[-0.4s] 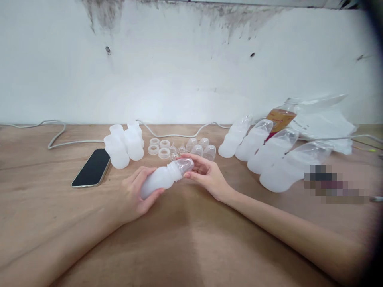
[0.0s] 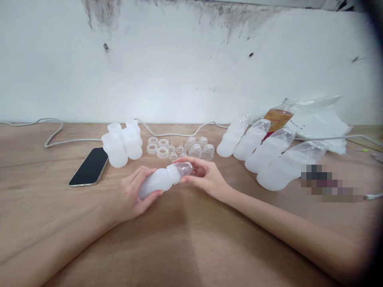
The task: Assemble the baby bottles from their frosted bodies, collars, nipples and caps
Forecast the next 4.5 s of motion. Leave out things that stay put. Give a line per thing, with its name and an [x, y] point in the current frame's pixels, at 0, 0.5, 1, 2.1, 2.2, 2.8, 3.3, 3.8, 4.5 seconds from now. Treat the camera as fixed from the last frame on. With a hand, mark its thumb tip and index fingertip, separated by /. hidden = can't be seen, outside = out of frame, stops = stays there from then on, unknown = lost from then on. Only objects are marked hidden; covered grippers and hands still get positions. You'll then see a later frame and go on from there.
frosted baby bottle with collar and nipple: [160, 181] [208, 162] [239, 154] [243, 151] stops
clear dome cap: [183, 170] [233, 130] [254, 130] [261, 128] stops
translucent collar ring: [163, 152] [163, 152] [163, 152] [163, 152] [163, 152] [163, 152] [163, 152] [161, 164] [166, 174]
clear silicone nipple: hidden [184, 156] [184, 156] [184, 156] [184, 156] [184, 156] [184, 156] [183, 165] [184, 169]
left hand: [160, 190]/[159, 174] [156, 183]/[159, 160] [156, 186]/[164, 169] [161, 191]/[169, 183] [162, 193]/[172, 180] [162, 196]/[171, 178] [163, 178]/[167, 167] [163, 168]/[161, 169] [167, 183]/[162, 171]
right hand: [182, 183]/[177, 163] [221, 136]/[222, 130] [243, 136]/[260, 141] [184, 172]/[178, 161] [180, 181]/[172, 172] [181, 182]/[173, 171] [187, 162]/[186, 148] [185, 162]/[186, 164] [183, 174]/[183, 160]

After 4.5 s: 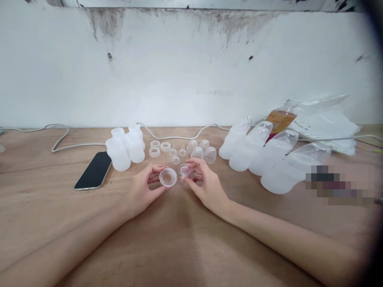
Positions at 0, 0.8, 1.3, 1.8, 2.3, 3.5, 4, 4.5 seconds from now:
translucent collar ring: [168, 177] [172, 181] [175, 188] [174, 190] [172, 187] [173, 197] [172, 192] [174, 189]
clear silicone nipple: [186, 172] [172, 181] [175, 191] [174, 187] [173, 181] [173, 200] [173, 194] [175, 185]
left hand: [169, 186]/[165, 174] [172, 190]/[169, 179] [170, 193]/[172, 188] [165, 193]/[168, 193] [165, 189]/[169, 186] [169, 193]/[170, 194] [167, 192]/[168, 192] [172, 194]/[170, 188]
right hand: [185, 177]/[185, 163] [180, 181]/[174, 169] [180, 189]/[181, 190] [180, 196]/[172, 186] [174, 192]/[171, 180] [179, 192]/[173, 189] [178, 192]/[171, 187] [178, 193]/[173, 183]

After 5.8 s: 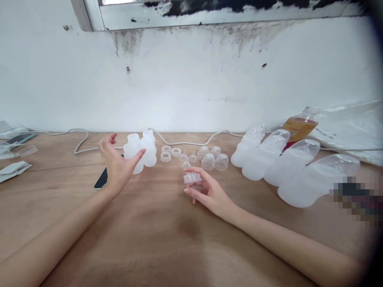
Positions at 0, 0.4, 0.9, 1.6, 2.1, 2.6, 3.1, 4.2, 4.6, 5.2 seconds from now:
translucent collar ring: [193, 179] [194, 180] [193, 172] [188, 186] [191, 181] [189, 181] [189, 181] [198, 186] [190, 180] [209, 169]
clear silicone nipple: [193, 182] [195, 177] [197, 169] [195, 186] [199, 182] [198, 181] [198, 182] [204, 187] [200, 179] [216, 170]
frosted bottle body: [133, 157] [129, 156] [165, 175] [167, 189] [174, 181] [172, 181] [172, 181] [178, 184] [170, 182] [198, 168]
left hand: [141, 149]/[116, 132] [137, 157]/[122, 147] [170, 182]/[168, 164] [172, 193]/[177, 181] [170, 188]/[182, 177] [168, 188]/[179, 178] [168, 188]/[180, 181] [174, 192]/[188, 186] [176, 188]/[179, 171] [201, 184]/[197, 166]
right hand: [188, 188]/[185, 172] [195, 181]/[196, 159] [198, 173]/[194, 169] [190, 197]/[182, 176] [189, 187]/[190, 176] [193, 190]/[189, 170] [190, 186]/[186, 178] [192, 171]/[195, 192] [190, 191]/[187, 173] [199, 181]/[202, 170]

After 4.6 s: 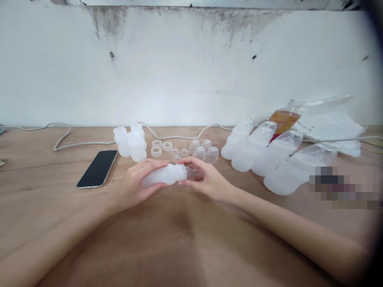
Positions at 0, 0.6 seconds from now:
translucent collar ring: [181, 173] [200, 161]
clear silicone nipple: [191, 172] [207, 161]
frosted bottle body: [160, 176] [189, 161]
left hand: [166, 182]/[170, 164] [193, 177]/[188, 159]
right hand: [181, 185]/[178, 166] [191, 174]/[194, 162]

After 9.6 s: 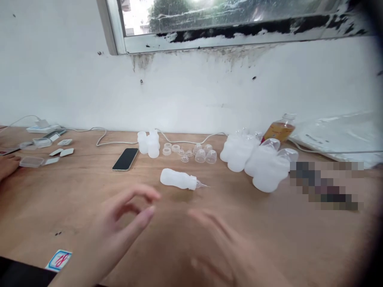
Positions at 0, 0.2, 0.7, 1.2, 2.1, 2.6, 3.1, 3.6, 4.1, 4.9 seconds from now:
translucent collar ring: [193, 183] [193, 183] [192, 175] [195, 178] [176, 152] [183, 160] [187, 163] [198, 156] [249, 151] [249, 152]
clear silicone nipple: [200, 185] [200, 185] [201, 182] [202, 179] [181, 147] [189, 157] [193, 160] [203, 153] hidden hidden
frosted bottle body: [175, 179] [175, 179] [179, 169] [180, 167] [166, 159] [171, 166] [174, 170] [185, 167] [238, 168] [248, 169]
clear dome cap: [211, 157] [211, 157] [211, 157] [211, 157] [200, 150] [195, 155] [193, 161] [203, 154] [255, 146] [263, 145]
left hand: [148, 210]/[153, 197] [181, 193]/[184, 167] [180, 180]/[183, 169] [173, 174]/[184, 168] [171, 166]/[166, 158] [176, 173]/[172, 161] [178, 179]/[175, 166] [181, 187]/[175, 161] [181, 182]/[179, 163] [182, 183]/[180, 166]
right hand: [203, 271]/[184, 217] [205, 194]/[207, 169] [189, 172]/[193, 179] [190, 165]/[194, 181] [203, 147]/[200, 144] [198, 155]/[195, 146] [193, 167]/[188, 156] [198, 160]/[197, 151] [242, 150]/[260, 153] [249, 151]/[258, 147]

